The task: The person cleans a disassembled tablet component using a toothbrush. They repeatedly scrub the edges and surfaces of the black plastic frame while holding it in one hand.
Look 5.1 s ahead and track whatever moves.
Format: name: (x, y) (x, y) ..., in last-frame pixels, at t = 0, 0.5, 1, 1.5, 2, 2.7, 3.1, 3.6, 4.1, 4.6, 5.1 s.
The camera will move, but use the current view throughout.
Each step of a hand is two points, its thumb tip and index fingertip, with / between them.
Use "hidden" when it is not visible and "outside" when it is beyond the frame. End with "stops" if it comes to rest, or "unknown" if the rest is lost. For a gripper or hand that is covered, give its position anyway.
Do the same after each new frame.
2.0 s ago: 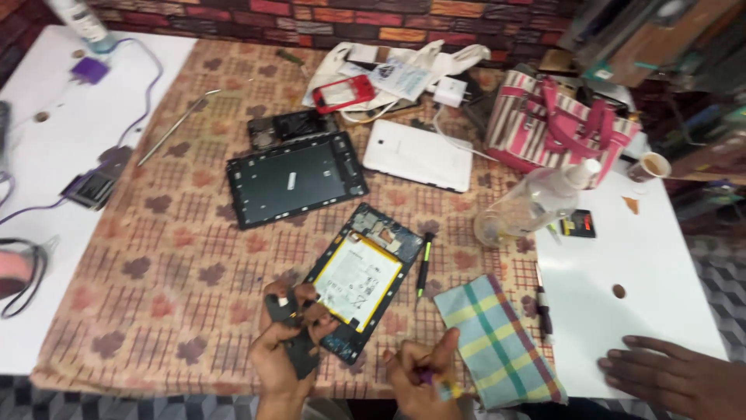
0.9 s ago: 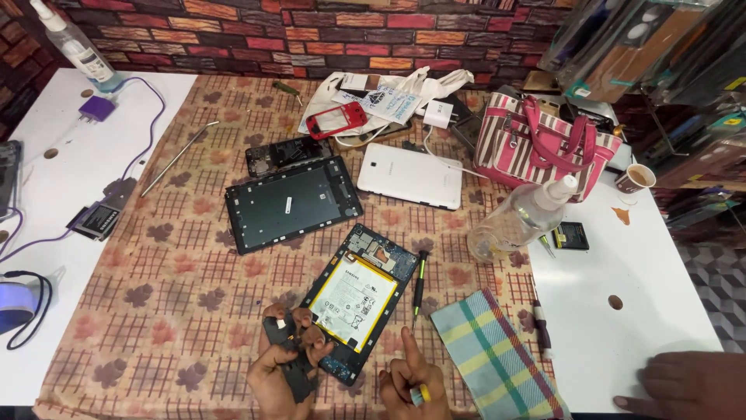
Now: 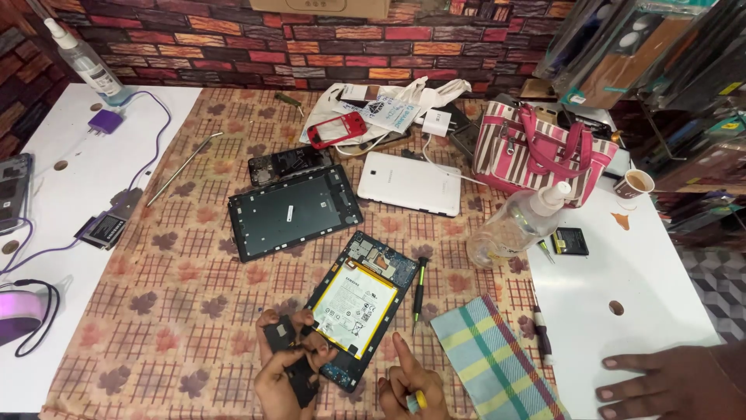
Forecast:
black plastic speaker frame: (291, 362) (294, 363) (292, 367) (294, 361) (293, 326) (312, 343) (304, 348) stops
yellow and purple toothbrush: (416, 401) (420, 399) (422, 401) (395, 358) (346, 379) (365, 367) (365, 363) (366, 362) (363, 363) (371, 359) (372, 364)
left hand: (299, 350)/(280, 315) (296, 352)/(284, 325) (292, 340)/(275, 305) (269, 328)/(289, 314) (250, 296)/(290, 270) (256, 305)/(330, 298) (280, 308)/(318, 291) (278, 314)/(311, 289) (273, 317)/(306, 291) (279, 317)/(313, 300) (281, 315)/(315, 293)
right hand: (388, 385)/(396, 334) (391, 378)/(389, 341) (396, 382)/(387, 350) (374, 371)/(399, 306) (360, 400)/(352, 394) (377, 382)/(367, 398) (378, 381)/(365, 389) (374, 385)/(362, 377) (372, 385)/(361, 381) (379, 380)/(368, 385) (390, 380)/(382, 387)

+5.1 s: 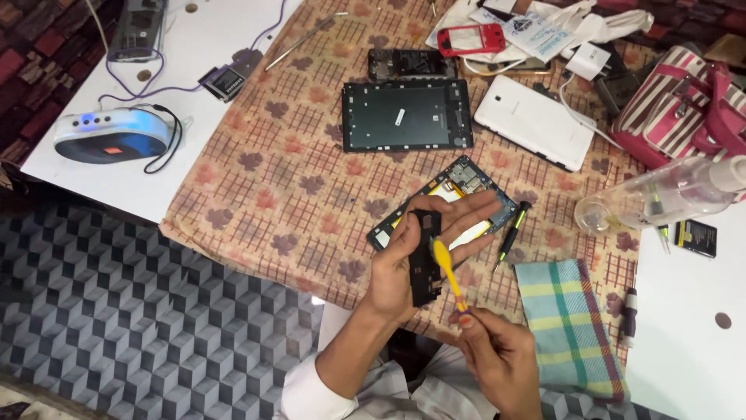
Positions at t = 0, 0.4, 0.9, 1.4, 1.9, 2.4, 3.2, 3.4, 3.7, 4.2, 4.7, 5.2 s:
black plastic speaker frame: (423, 258) (432, 270) (444, 284) (414, 261) (406, 253) (390, 235) (389, 248) (389, 248) (371, 244) (390, 248) (400, 251) (361, 252)
yellow and purple toothbrush: (457, 294) (588, 335) (568, 337) (458, 300) (450, 300) (425, 334) (422, 326) (428, 321) (429, 326) (453, 256) (471, 256) (415, 276)
left hand: (412, 218)/(452, 208) (414, 223)/(454, 218) (433, 239)/(475, 238) (395, 213)/(435, 212) (386, 207)/(420, 215) (325, 200)/(393, 207) (311, 216)/(390, 216) (309, 213)/(387, 222) (295, 215)/(366, 217) (362, 212)/(382, 181) (391, 224)/(386, 201) (335, 210)/(369, 202)
right hand: (474, 315)/(460, 318) (517, 325)/(528, 326) (502, 310)/(515, 315) (474, 311)/(468, 305) (467, 323)/(465, 331) (439, 347)/(439, 353) (437, 344)/(435, 351) (442, 340)/(441, 346) (444, 341)/(443, 349) (450, 295)/(433, 276) (427, 279)/(434, 278) (424, 297)/(422, 273)

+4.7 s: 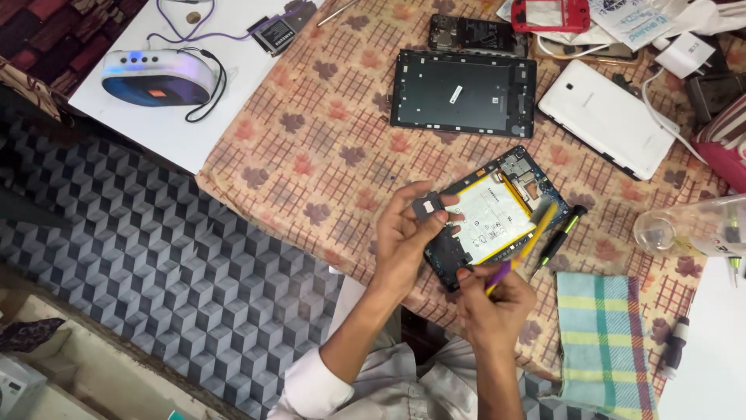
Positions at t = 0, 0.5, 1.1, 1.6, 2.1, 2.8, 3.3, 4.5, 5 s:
black plastic speaker frame: (442, 241) (401, 238) (410, 248) (414, 246) (413, 245) (413, 246) (414, 251) stops
yellow and purple toothbrush: (516, 257) (453, 269) (426, 270) (432, 258) (428, 263) (436, 260) (433, 285) (404, 298) (453, 338)
left hand: (439, 214)/(435, 187) (379, 190)/(417, 186) (381, 196)/(437, 184) (364, 222)/(445, 194) (360, 216)/(438, 184) (380, 208)/(445, 192) (372, 210)/(447, 199) (405, 199)/(461, 208) (389, 193)/(447, 199)
right hand: (465, 274)/(473, 274) (460, 293)/(460, 267) (432, 291)/(432, 296) (439, 283)/(440, 285) (433, 287)/(439, 291) (442, 290)/(445, 294) (439, 305)/(444, 305) (416, 283)/(431, 290) (431, 293)/(441, 301)

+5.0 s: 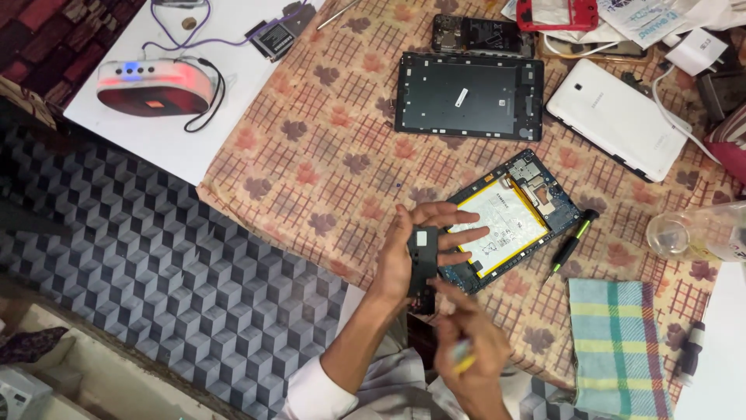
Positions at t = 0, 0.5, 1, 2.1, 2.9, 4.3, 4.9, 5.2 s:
black plastic speaker frame: (422, 268) (423, 265) (423, 262) (422, 304) (432, 299) (433, 344) (420, 283) (427, 288)
yellow and purple toothbrush: (462, 354) (482, 271) (445, 263) (480, 301) (472, 309) (495, 280) (565, 241) (611, 257)
black and green screwdriver: (571, 243) (571, 243) (571, 243) (571, 243) (571, 243) (571, 243) (580, 235) (589, 238)
left hand: (394, 205)/(453, 209) (397, 208)/(454, 221) (389, 207)/(460, 211) (416, 283)/(482, 288) (391, 268)/(475, 281) (442, 297)/(483, 299) (384, 210)/(466, 237) (413, 215)/(469, 268)
right hand: (438, 306)/(448, 315) (436, 293)/(449, 277) (455, 287)/(448, 289) (497, 318)/(485, 325) (491, 327)/(482, 347) (468, 305)/(476, 301) (535, 266)/(563, 290) (561, 272)/(562, 283)

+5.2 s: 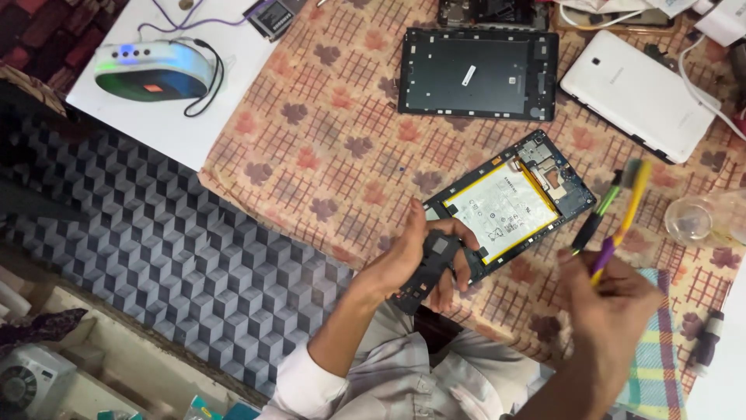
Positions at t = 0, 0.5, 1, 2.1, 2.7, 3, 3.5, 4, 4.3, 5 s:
black plastic speaker frame: (424, 272) (431, 280) (449, 255) (416, 266) (426, 277) (427, 274) (443, 276) (443, 280) (426, 269) (436, 270)
yellow and purple toothbrush: (619, 233) (524, 335) (486, 334) (567, 229) (481, 276) (491, 275) (521, 319) (522, 316) (505, 314) (512, 297)
black and green screwdriver: (597, 215) (506, 284) (502, 294) (588, 227) (583, 251) stops
left hand: (407, 198)/(469, 250) (426, 227)/(476, 256) (451, 256)/(478, 252) (375, 189)/(433, 239) (383, 225)/(474, 262) (390, 222)/(452, 272) (474, 339)/(442, 262) (474, 351)/(441, 255) (465, 327)/(431, 236) (445, 309)/(443, 240)
right hand: (566, 251)/(568, 262) (462, 252)/(474, 245) (465, 252)/(475, 246) (547, 250)/(557, 267) (497, 292)/(481, 290) (506, 293)/(494, 283) (546, 333)/(529, 309) (541, 336)/(529, 307) (529, 341)/(517, 312) (534, 326)/(528, 298)

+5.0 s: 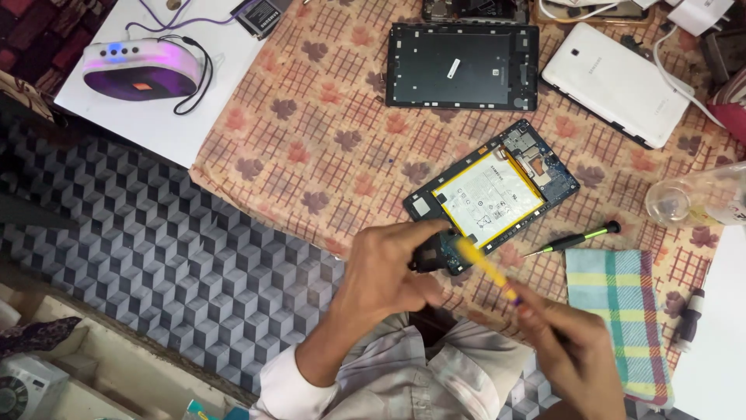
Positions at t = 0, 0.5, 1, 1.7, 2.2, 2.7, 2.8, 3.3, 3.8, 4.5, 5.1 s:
black plastic speaker frame: (428, 254) (408, 228) (389, 228) (389, 235) (391, 238) (392, 239) (391, 239) (389, 235) (385, 234) (381, 231) (393, 236)
yellow and purple toothbrush: (502, 285) (440, 252) (417, 266) (425, 256) (436, 254) (441, 257) (431, 255) (404, 263) (406, 278) (409, 313) (419, 311)
left hand: (436, 289)/(434, 228) (381, 170)/(410, 197) (368, 167)/(401, 192) (378, 169)/(400, 202) (387, 171)/(400, 208) (384, 171)/(400, 208) (385, 176)/(401, 210) (371, 180)/(391, 200) (370, 181)/(387, 202) (363, 179)/(377, 198) (370, 177)/(396, 201)
right hand: (524, 312)/(518, 285) (451, 277)/(454, 272) (431, 288)/(433, 286) (446, 280)/(444, 278) (457, 275)/(455, 267) (455, 277)/(453, 269) (451, 278)/(449, 269) (416, 292)/(418, 292) (417, 302)/(415, 306) (417, 325)/(418, 330) (425, 327)/(417, 332)

